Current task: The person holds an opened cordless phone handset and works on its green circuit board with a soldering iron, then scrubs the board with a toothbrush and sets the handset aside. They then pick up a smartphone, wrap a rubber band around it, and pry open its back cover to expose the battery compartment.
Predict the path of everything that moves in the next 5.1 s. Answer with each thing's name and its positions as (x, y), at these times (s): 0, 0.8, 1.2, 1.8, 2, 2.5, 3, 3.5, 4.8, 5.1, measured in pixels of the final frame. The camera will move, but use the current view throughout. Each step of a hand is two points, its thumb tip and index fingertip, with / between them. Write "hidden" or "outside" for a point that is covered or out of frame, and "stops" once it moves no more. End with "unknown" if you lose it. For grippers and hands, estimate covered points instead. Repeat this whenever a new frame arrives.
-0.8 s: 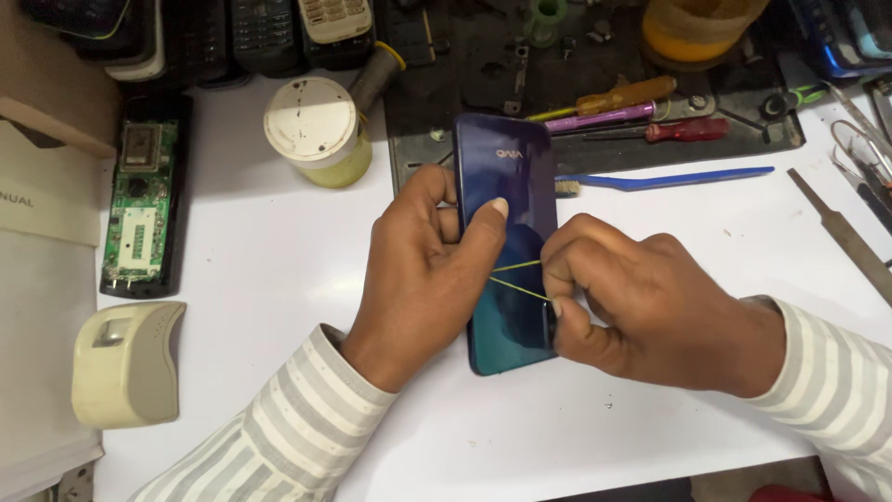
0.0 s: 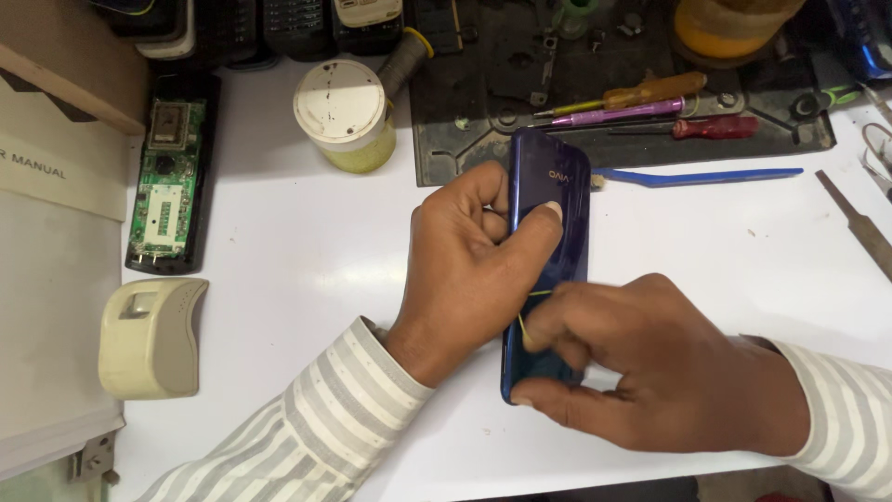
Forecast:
blue Vivo smartphone: (546, 265) (508, 230) (539, 203) (526, 146) (513, 151) (549, 211) (565, 200) (609, 224) (576, 182) (580, 175)
blue gradient phone back cover: (549, 265) (508, 230) (539, 203) (526, 146) (513, 151) (549, 211) (565, 200) (609, 224) (585, 177) (586, 170)
yellow rubber band: (528, 310) (535, 293) (594, 269) (862, 57) hidden hidden hidden (720, 90) stops
left hand: (551, 214)/(539, 230) (477, 155)/(464, 176) (486, 149)/(491, 172) (488, 161)/(512, 156) (477, 155)/(504, 159) (515, 192)/(537, 205) (491, 169)/(521, 179) (505, 178)/(526, 183) (551, 193)/(576, 185) (533, 185)/(524, 110)
right hand: (532, 403)/(546, 356) (564, 354)/(608, 382) (668, 250)/(728, 277) (828, 113)/(863, 113) (891, 45)/outside (771, 80)/(774, 61) (779, 75)/(759, 61) (721, 152)/(672, 158) (612, 262)/(610, 133) (605, 274)/(610, 129)

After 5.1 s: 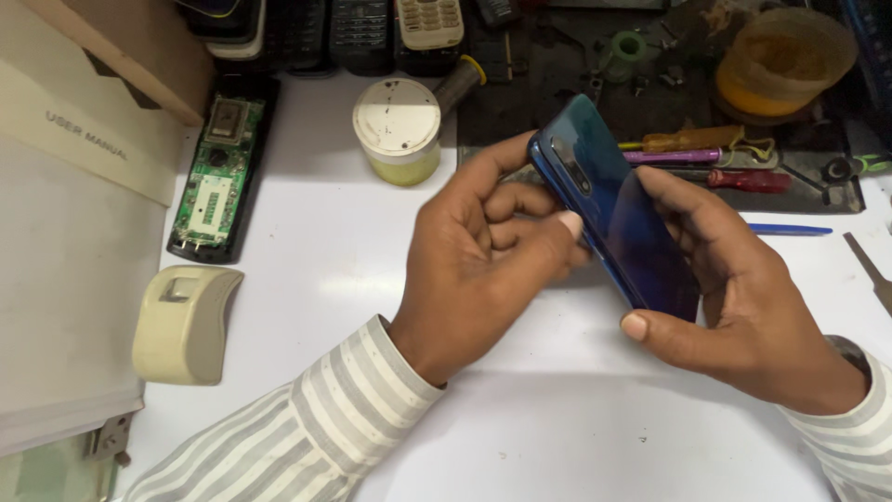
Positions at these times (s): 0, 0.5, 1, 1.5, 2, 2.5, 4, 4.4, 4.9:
blue Vivo smartphone: (613, 223) (608, 233) (606, 240) (591, 251) (590, 248) (591, 243) (576, 272) (592, 363) (623, 327)
blue gradient phone back cover: (620, 219) (615, 229) (613, 235) (609, 229) (627, 213) (628, 204) (731, 158) (777, 133) (726, 104)
left hand: (569, 228)/(566, 154) (520, 193)/(523, 129) (520, 201)/(528, 150) (554, 240)/(527, 140) (533, 240)/(518, 128) (551, 247)/(514, 132) (538, 279)/(532, 192) (555, 282)/(569, 268) (577, 388)/(575, 237)
right hand: (629, 323)/(644, 180) (625, 326)/(642, 188) (619, 335)/(638, 191) (615, 329)/(634, 191) (659, 310)/(644, 190) (669, 300)/(643, 191) (845, 157)/(800, 161) (878, 120)/(856, 109) (840, 143)/(829, 104)

